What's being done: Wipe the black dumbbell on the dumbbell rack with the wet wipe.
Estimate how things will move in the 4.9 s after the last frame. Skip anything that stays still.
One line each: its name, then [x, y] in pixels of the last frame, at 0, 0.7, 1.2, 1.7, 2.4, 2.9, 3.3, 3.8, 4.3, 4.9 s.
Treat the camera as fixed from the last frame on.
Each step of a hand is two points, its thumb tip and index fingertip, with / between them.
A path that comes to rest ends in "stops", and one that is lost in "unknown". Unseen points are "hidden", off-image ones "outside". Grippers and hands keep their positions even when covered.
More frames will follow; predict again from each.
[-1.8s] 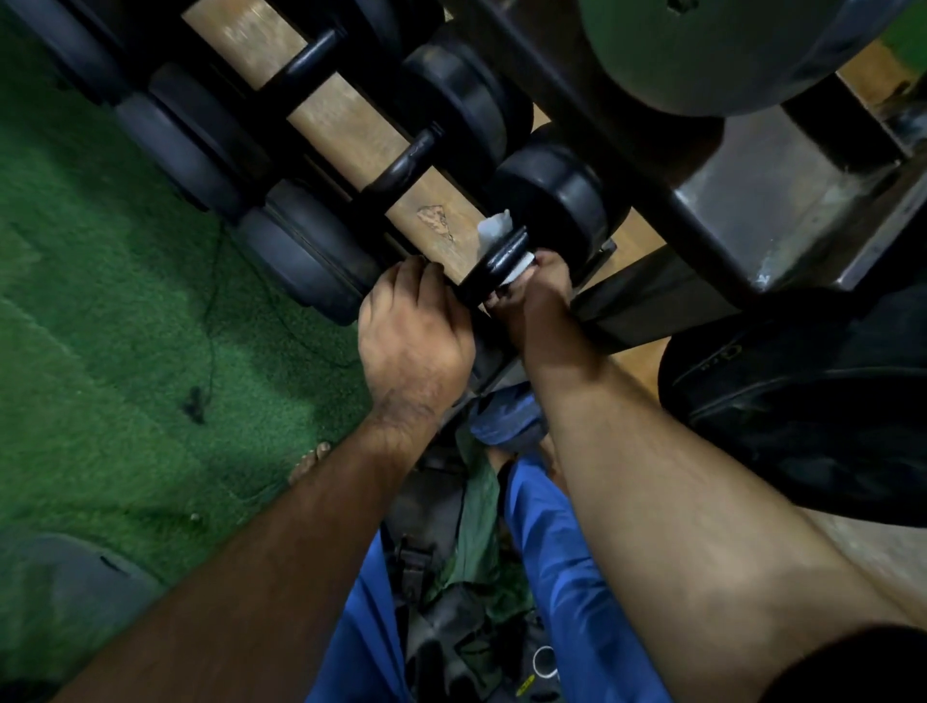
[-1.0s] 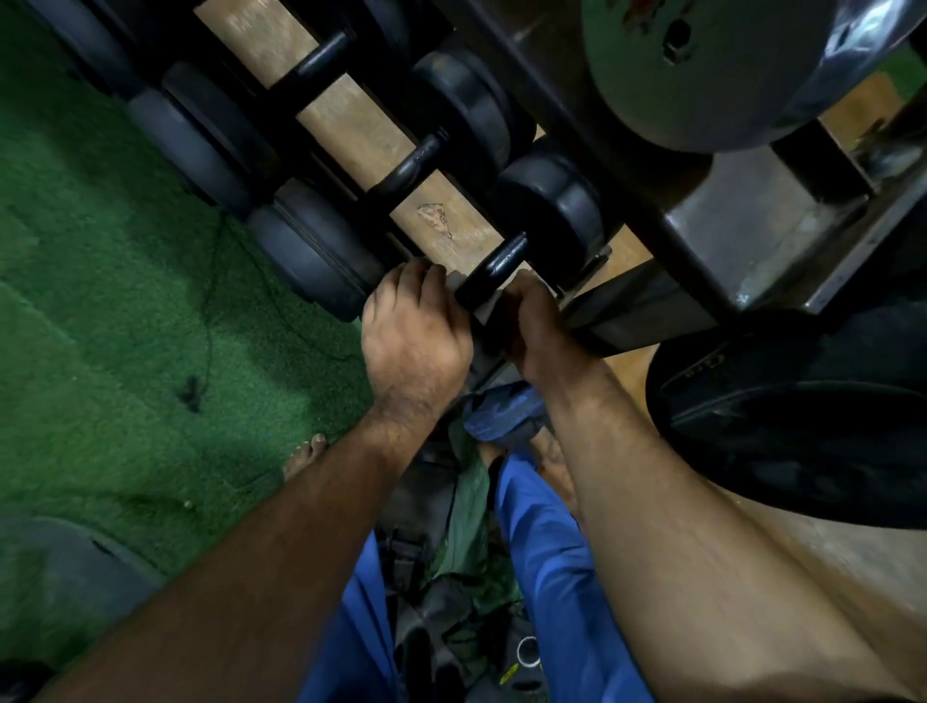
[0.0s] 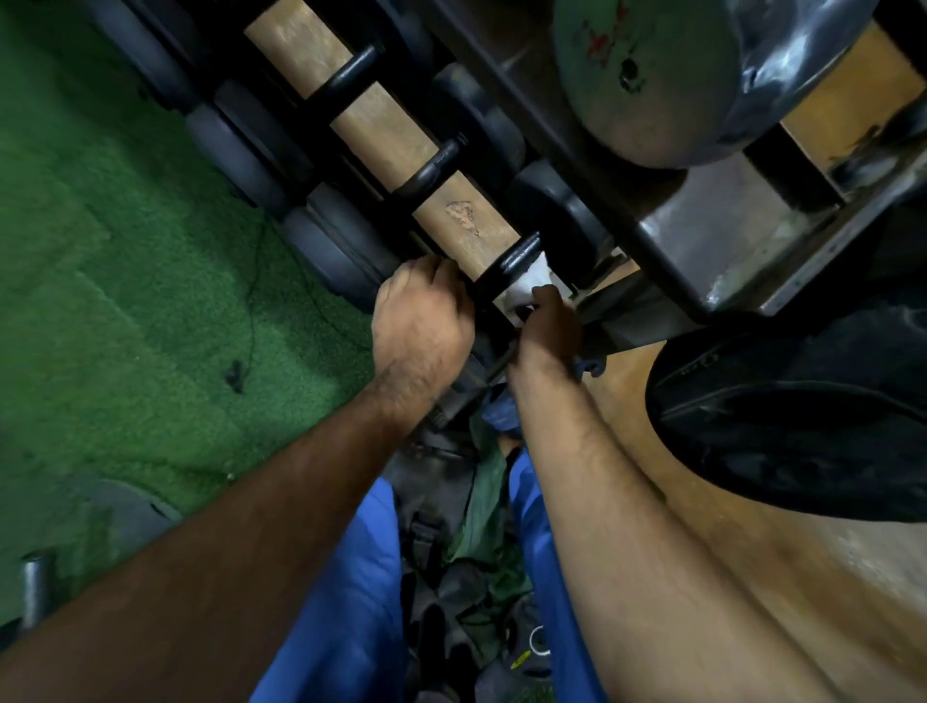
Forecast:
white wet wipe: [530, 281] [421, 156] [420, 157] [418, 165] [377, 194] [399, 170] [423, 157] [437, 156] [453, 174] [444, 169]
left hand: [456, 290]/[448, 289] [383, 214]/[371, 202] [379, 213]/[363, 195] [382, 218]/[367, 214] [370, 230]/[329, 176] [375, 220]/[348, 183] [392, 218]/[379, 208] [393, 223]/[377, 216] stops
right hand: [528, 284]/[512, 290] [451, 180]/[431, 147] [431, 163]/[414, 156] [426, 184]/[401, 165] [403, 201]/[371, 183] [394, 205]/[374, 179] [424, 179]/[410, 158] [442, 187]/[440, 150] [461, 163]/[453, 180] [448, 157]/[430, 158]

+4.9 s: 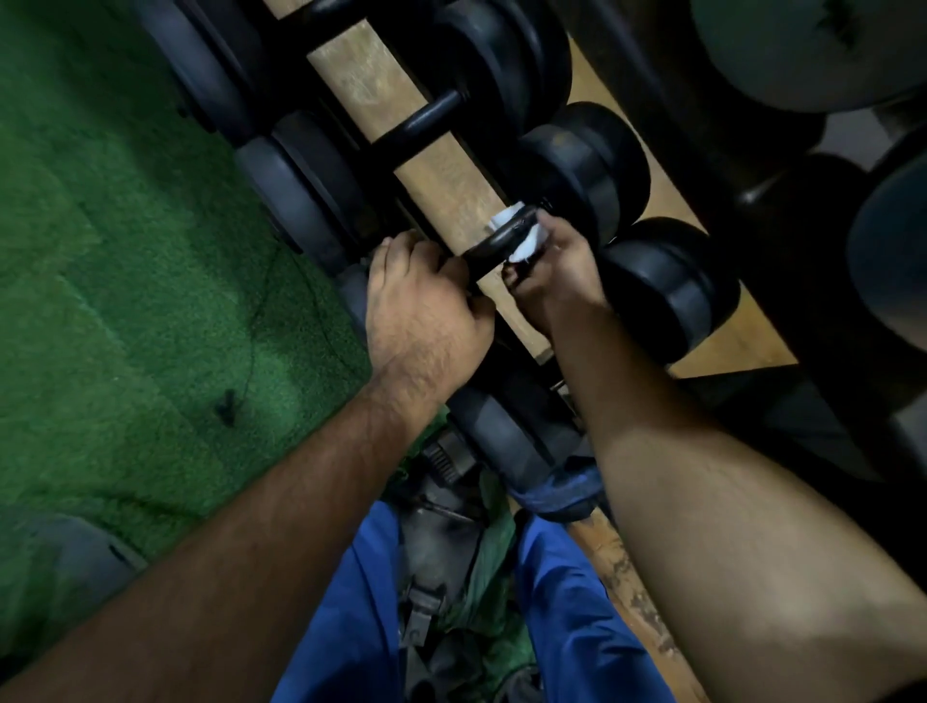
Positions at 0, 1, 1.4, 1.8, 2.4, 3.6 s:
white wet wipe: [520, 233] [469, 271] [500, 251] [495, 251] [483, 270] [478, 248]
left hand: [469, 300]/[449, 285] [455, 310]/[404, 244] [465, 296]/[435, 264] [465, 297]/[437, 269] [468, 298]/[439, 284] [463, 305]/[436, 270]
right hand: [527, 222]/[506, 220] [479, 265]/[462, 266] [498, 243]/[483, 240] [502, 274]/[473, 250] [484, 259]/[465, 278] [477, 273]/[459, 265]

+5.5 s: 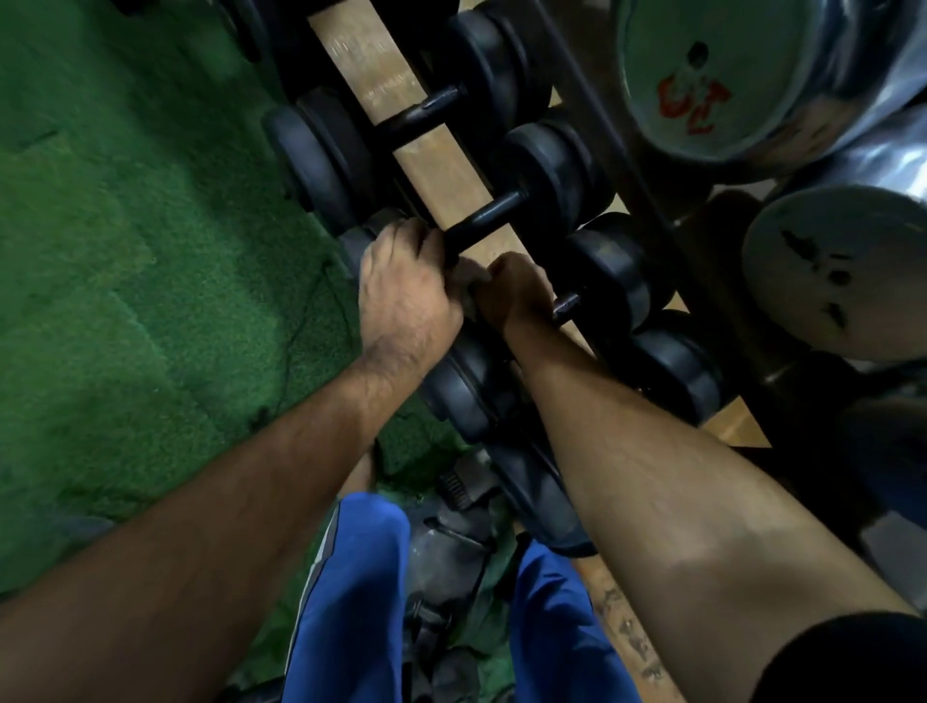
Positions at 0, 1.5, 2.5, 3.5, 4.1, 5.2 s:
white wet wipe: [468, 274] [464, 228] [488, 204] [484, 207] [464, 223] [478, 230]
left hand: [453, 270]/[435, 247] [439, 262]/[421, 229] [434, 265]/[408, 219] [438, 265]/[415, 230] [440, 264]/[415, 226] [448, 252]/[423, 246]
right hand: [476, 272]/[489, 276] [458, 259]/[446, 223] [488, 238]/[483, 202] [460, 220]/[456, 220] [456, 241]/[444, 237] [487, 227]/[461, 243]

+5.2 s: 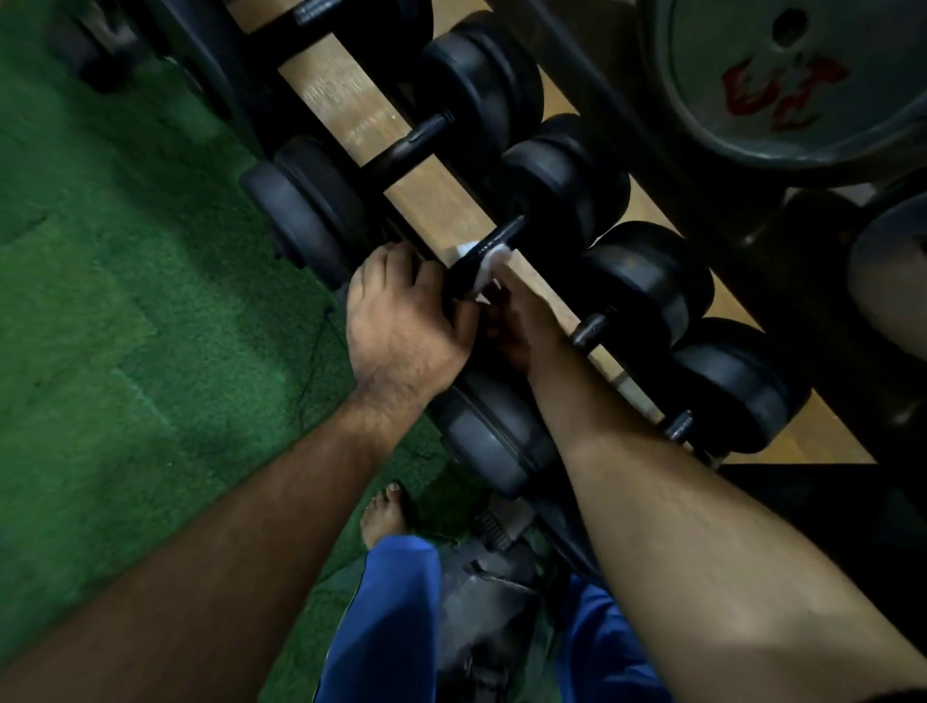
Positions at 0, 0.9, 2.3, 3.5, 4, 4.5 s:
white wet wipe: [485, 262] [478, 270] [512, 242] [486, 265] [441, 156] [407, 133]
left hand: [457, 293]/[429, 289] [459, 304]/[430, 293] [452, 318]/[427, 281] [417, 293]/[416, 257] [353, 195]/[346, 165] [366, 172]/[325, 148]
right hand: [495, 257]/[468, 278] [481, 255]/[454, 287] [517, 245]/[513, 213] [486, 257]/[485, 270] [446, 174]/[437, 153] [409, 132]/[401, 119]

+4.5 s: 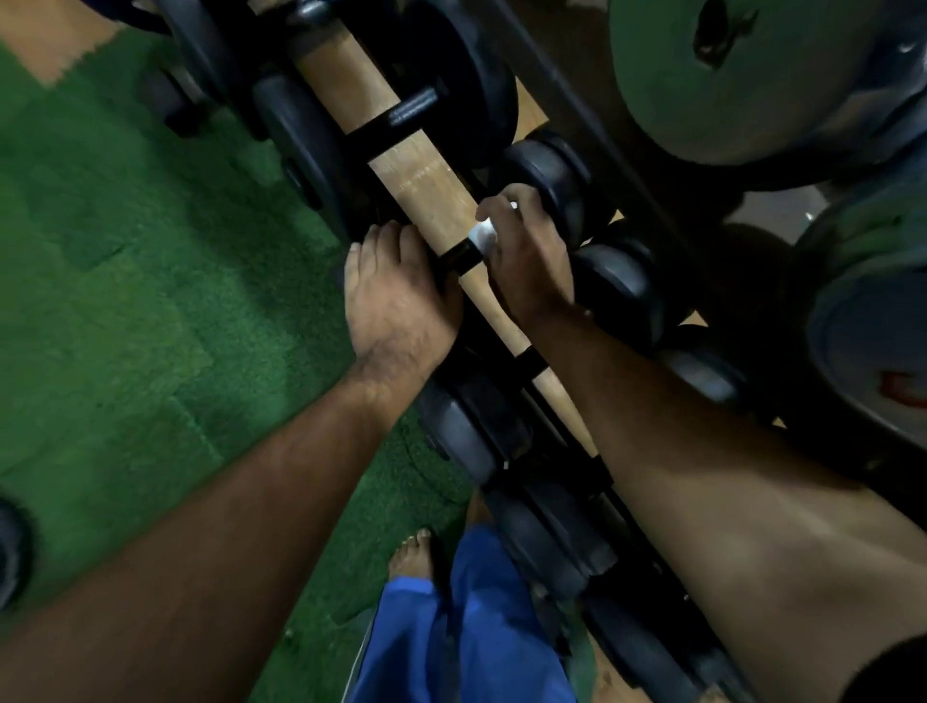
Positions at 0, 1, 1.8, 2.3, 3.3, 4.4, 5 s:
white wet wipe: [487, 232] [482, 227] [470, 231] [465, 236] [483, 215] [486, 226] [495, 229]
left hand: [450, 276]/[411, 247] [448, 285]/[400, 234] [448, 290]/[399, 242] [433, 294]/[388, 227] [435, 287]/[395, 232] stops
right hand: [490, 233]/[482, 218] [469, 257]/[462, 225] [475, 234]/[461, 208] [476, 257]/[461, 227] [476, 227]/[479, 219] [499, 237]/[495, 223] [490, 248]/[505, 213]

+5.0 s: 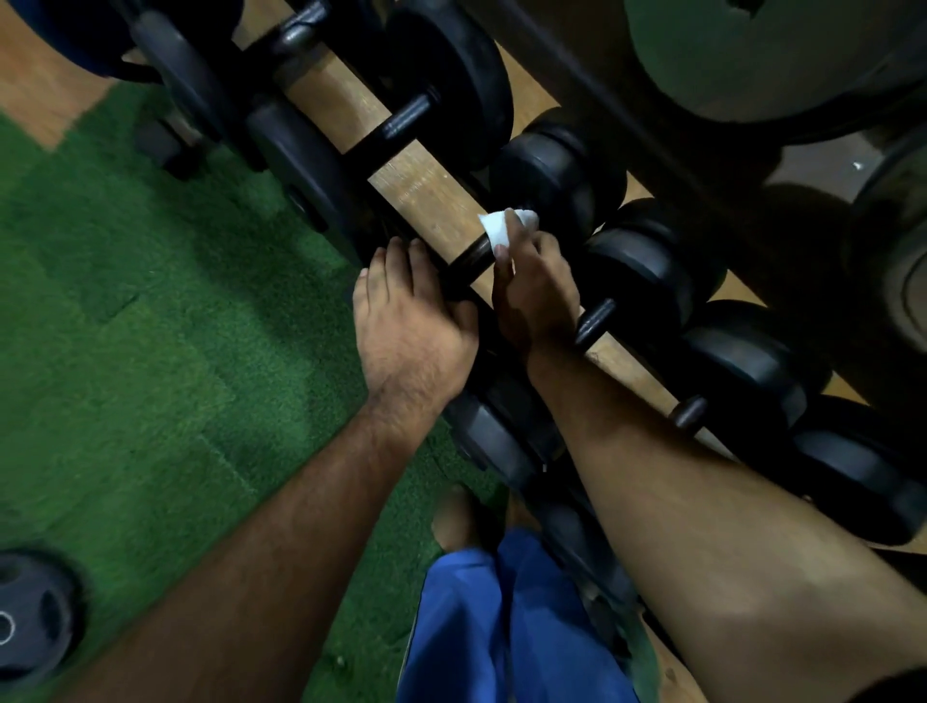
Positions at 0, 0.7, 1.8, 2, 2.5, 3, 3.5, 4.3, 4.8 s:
white wet wipe: [504, 228] [523, 223] [514, 234] [478, 262] [478, 258] [493, 226] [469, 256] [503, 250] [392, 120]
left hand: [455, 300]/[408, 247] [456, 303]/[406, 248] [455, 301]/[405, 243] [450, 296]/[407, 242] [450, 283]/[420, 258] [440, 277]/[417, 272] [439, 270]/[420, 270] [419, 278]/[403, 256] [345, 165]/[338, 147]
right hand: [502, 248]/[512, 211] [505, 229]/[529, 244] [510, 233]/[485, 242] [474, 278]/[464, 296] [477, 266]/[466, 258] [519, 243]/[482, 237] [483, 247]/[459, 261] [514, 247]/[500, 263] [398, 115]/[393, 124]

